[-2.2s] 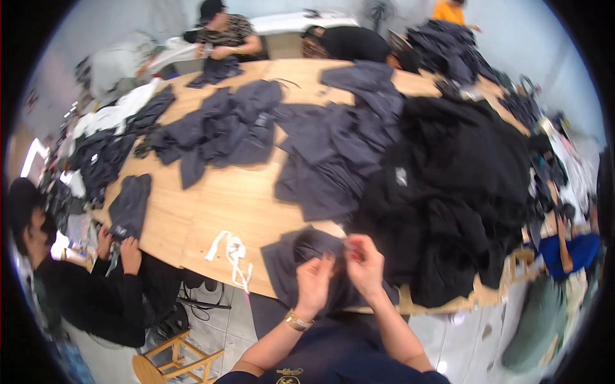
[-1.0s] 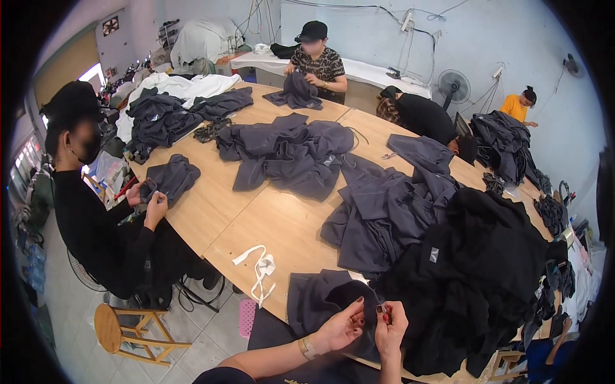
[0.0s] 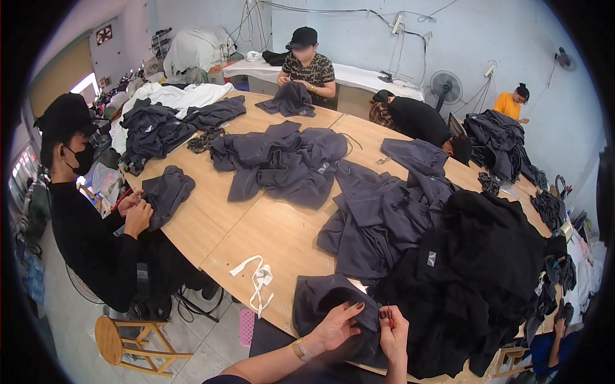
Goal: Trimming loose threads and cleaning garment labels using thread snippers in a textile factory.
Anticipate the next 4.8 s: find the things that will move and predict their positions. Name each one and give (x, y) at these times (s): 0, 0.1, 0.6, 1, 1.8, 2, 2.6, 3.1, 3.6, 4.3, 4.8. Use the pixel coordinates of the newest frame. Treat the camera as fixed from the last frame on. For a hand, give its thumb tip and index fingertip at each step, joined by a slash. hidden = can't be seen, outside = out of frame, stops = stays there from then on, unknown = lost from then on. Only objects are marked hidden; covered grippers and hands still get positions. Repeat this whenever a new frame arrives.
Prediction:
dark grey shorts: (332, 309) (333, 308) (333, 304) (340, 311) (343, 310) stops
red-handled thread snippers: (390, 316) (390, 316) (380, 318) (398, 310) (373, 306) (378, 307) (372, 304) (375, 303) (372, 307) (371, 307) (380, 309)
left hand: (357, 306)/(363, 304) (359, 304)/(363, 300) (335, 283)/(340, 279) (340, 282)/(350, 282) (345, 293)/(352, 286) stops
right hand: (383, 316)/(382, 314) (383, 316)/(382, 313) (371, 321)/(373, 325) (389, 311)/(387, 311) (365, 297)/(368, 290) (369, 300)/(372, 295) (366, 306)/(376, 307) (368, 308)/(380, 305) (367, 311)/(377, 307) (365, 311)/(377, 306) (371, 310)/(380, 306)

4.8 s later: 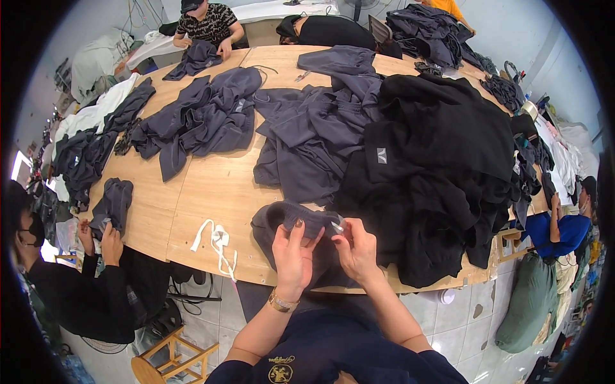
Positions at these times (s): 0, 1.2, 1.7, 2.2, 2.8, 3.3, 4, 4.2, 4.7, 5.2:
red-handled thread snippers: (339, 229) (330, 228) (334, 230) (329, 229) (329, 228) (326, 225) (347, 209) (351, 211) (345, 228) (349, 231)
right hand: (330, 234)/(338, 226) (323, 235)/(338, 230) (329, 236)/(340, 232) (325, 235)/(336, 228) (323, 235)/(336, 229) (324, 231)/(336, 224) (331, 218)/(329, 220) (339, 216)/(336, 217) (333, 225)/(333, 217) (335, 226)/(335, 223)

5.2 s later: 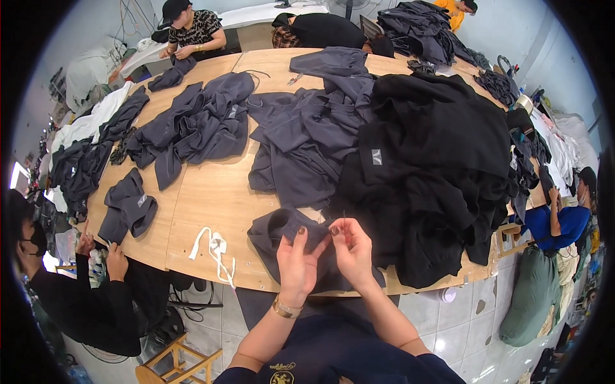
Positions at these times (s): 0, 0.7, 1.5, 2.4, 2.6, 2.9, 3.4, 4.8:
red-handled thread snippers: (346, 236) (355, 227) (337, 237) (340, 236) (348, 229) (342, 236) (352, 231) (341, 236)
left hand: (302, 231)/(304, 224) (297, 231)/(301, 221) (305, 233)/(302, 224) (316, 238)/(308, 228) (310, 235)/(307, 226) (315, 238)/(308, 228) (312, 237)/(312, 229) (310, 236)/(309, 227)
right hand: (331, 232)/(331, 229) (335, 234)/(332, 234) (326, 235)/(327, 234) (330, 236)/(331, 236) (332, 237)/(330, 239) (330, 238)/(330, 238) (333, 240)/(333, 242) (329, 240)/(339, 243)

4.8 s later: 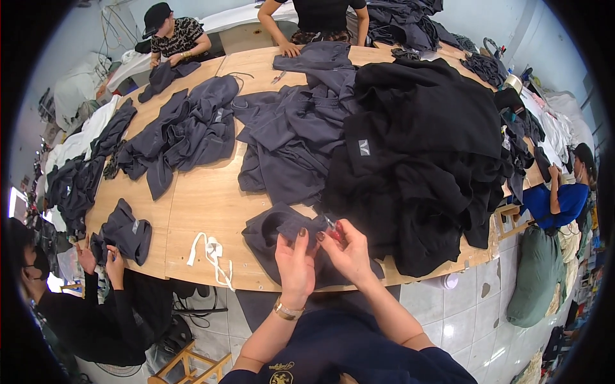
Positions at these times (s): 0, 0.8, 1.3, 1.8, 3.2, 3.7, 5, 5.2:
red-handled thread snippers: (332, 229) (327, 237) (325, 237) (324, 233) (328, 239) (327, 238) (339, 218) (330, 249)
right hand: (321, 235)/(331, 237) (324, 244)/(336, 240) (324, 243)/(334, 237) (315, 237)/(324, 229) (323, 244)/(337, 242) (325, 244)/(338, 242) (326, 227)/(327, 221) (324, 240)/(323, 235)

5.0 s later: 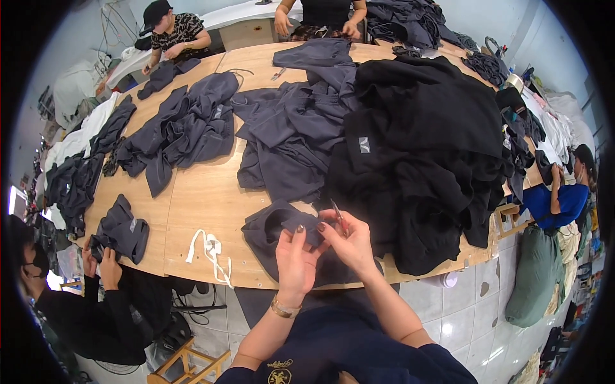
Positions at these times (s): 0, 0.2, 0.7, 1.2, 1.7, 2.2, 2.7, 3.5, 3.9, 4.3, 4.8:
red-handled thread snippers: (338, 215) (329, 247) (334, 233) (332, 231) (326, 235) (333, 225) (328, 234) (341, 220) (339, 230) (322, 263) (362, 223)
left hand: (298, 228)/(304, 221) (304, 230)/(307, 225) (297, 228)/(299, 221) (297, 229)/(297, 222) (299, 230)/(298, 223) (299, 230)/(303, 224) (304, 233)/(302, 228) (308, 234)/(303, 232) (305, 233)/(303, 231) (298, 226)/(316, 227) (305, 227)/(315, 225)
right hand: (326, 225)/(327, 218) (323, 238)/(323, 232) (330, 240)/(339, 235) (324, 238)/(337, 236) (322, 240)/(335, 237) (324, 227)/(325, 224) (329, 233)/(327, 223) (334, 231)/(328, 227) (326, 236)/(327, 231) (337, 245)/(332, 237) (338, 229)/(338, 226)

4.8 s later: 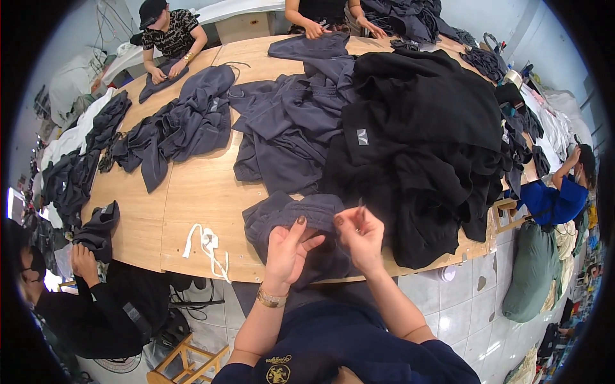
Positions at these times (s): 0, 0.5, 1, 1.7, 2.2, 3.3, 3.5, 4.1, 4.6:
red-handled thread snippers: (360, 215) (321, 249) (324, 242) (318, 244) (345, 238) (328, 226) (326, 226) (335, 233) (326, 229)
left hand: (302, 220)/(312, 218) (306, 222)/(313, 219) (303, 220)/(311, 215) (297, 224)/(310, 222) (295, 222)/(308, 215) (290, 219)/(302, 214) (291, 220)/(303, 215) (302, 224)/(303, 210) (300, 224)/(301, 209)
right hand: (336, 222)/(336, 219) (335, 235)/(327, 223) (330, 230)/(327, 219) (330, 232)/(327, 218) (334, 221)/(337, 211) (327, 232)/(336, 225) (326, 233)/(335, 224) (321, 230)/(327, 227) (323, 237)/(335, 229)

